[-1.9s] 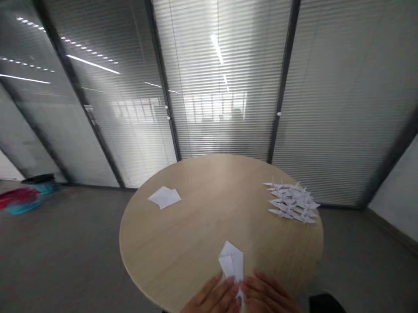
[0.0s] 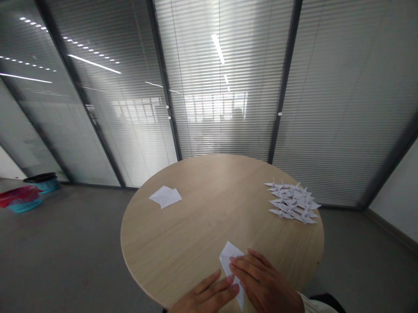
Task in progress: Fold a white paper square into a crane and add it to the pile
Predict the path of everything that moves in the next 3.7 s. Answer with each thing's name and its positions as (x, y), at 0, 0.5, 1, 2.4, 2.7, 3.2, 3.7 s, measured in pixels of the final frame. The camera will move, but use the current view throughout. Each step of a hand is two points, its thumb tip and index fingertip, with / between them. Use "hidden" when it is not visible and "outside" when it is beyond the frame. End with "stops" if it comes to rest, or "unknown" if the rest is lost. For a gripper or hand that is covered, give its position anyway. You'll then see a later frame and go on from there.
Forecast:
right hand: (241, 280)/(230, 271) (244, 284)/(232, 270) (244, 282)/(232, 270) (244, 280)/(230, 269) (242, 293)/(231, 284) (238, 303)/(230, 290) (234, 308)/(227, 300)

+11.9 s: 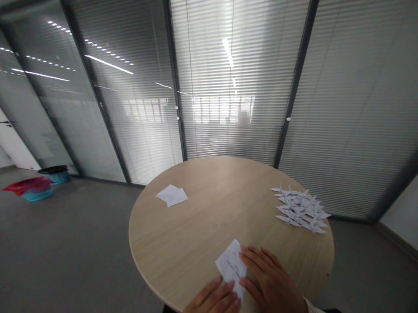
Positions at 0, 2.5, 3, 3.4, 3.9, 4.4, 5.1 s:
right hand: (242, 277)/(238, 256) (237, 283)/(239, 256) (242, 276)/(239, 257) (245, 272)/(239, 255) (246, 270)/(238, 255) (247, 270)/(239, 255) (255, 271)/(239, 256)

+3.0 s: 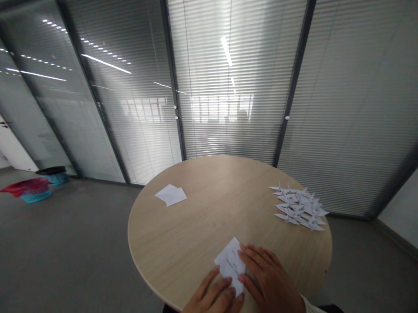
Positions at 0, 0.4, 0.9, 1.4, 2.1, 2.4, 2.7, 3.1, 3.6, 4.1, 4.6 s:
right hand: (241, 274)/(238, 255) (243, 270)/(237, 254) (245, 269)/(237, 253) (245, 269)/(238, 254) (254, 269)/(238, 255) (260, 272)/(239, 254) (260, 278)/(242, 257) (263, 290)/(246, 274) (262, 287)/(245, 274) (265, 282)/(246, 262) (263, 272)/(250, 256)

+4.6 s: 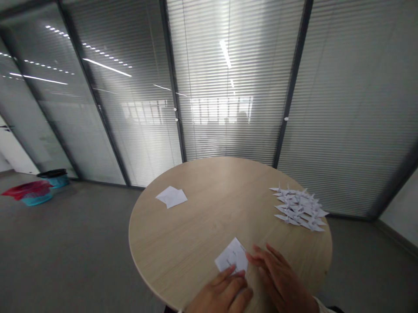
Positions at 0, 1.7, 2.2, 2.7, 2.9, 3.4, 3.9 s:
partly folded white paper: (233, 261) (234, 265) (234, 269) (236, 270) (236, 270) (239, 270) (241, 269)
right hand: (263, 273)/(250, 257) (252, 296)/(245, 279) (258, 296)/(246, 280) (258, 296)/(247, 282) (256, 295)/(244, 278) (253, 302)/(241, 281) (250, 300)/(240, 278)

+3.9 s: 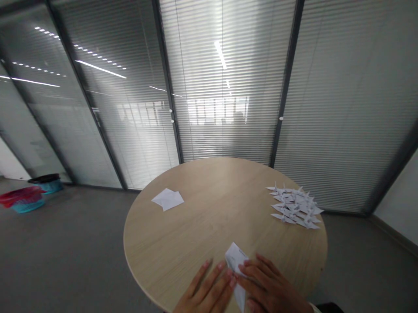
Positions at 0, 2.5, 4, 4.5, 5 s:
right hand: (247, 302)/(237, 280) (248, 290)/(234, 276) (257, 304)/(246, 291) (257, 309)/(243, 296) outside/(245, 302)

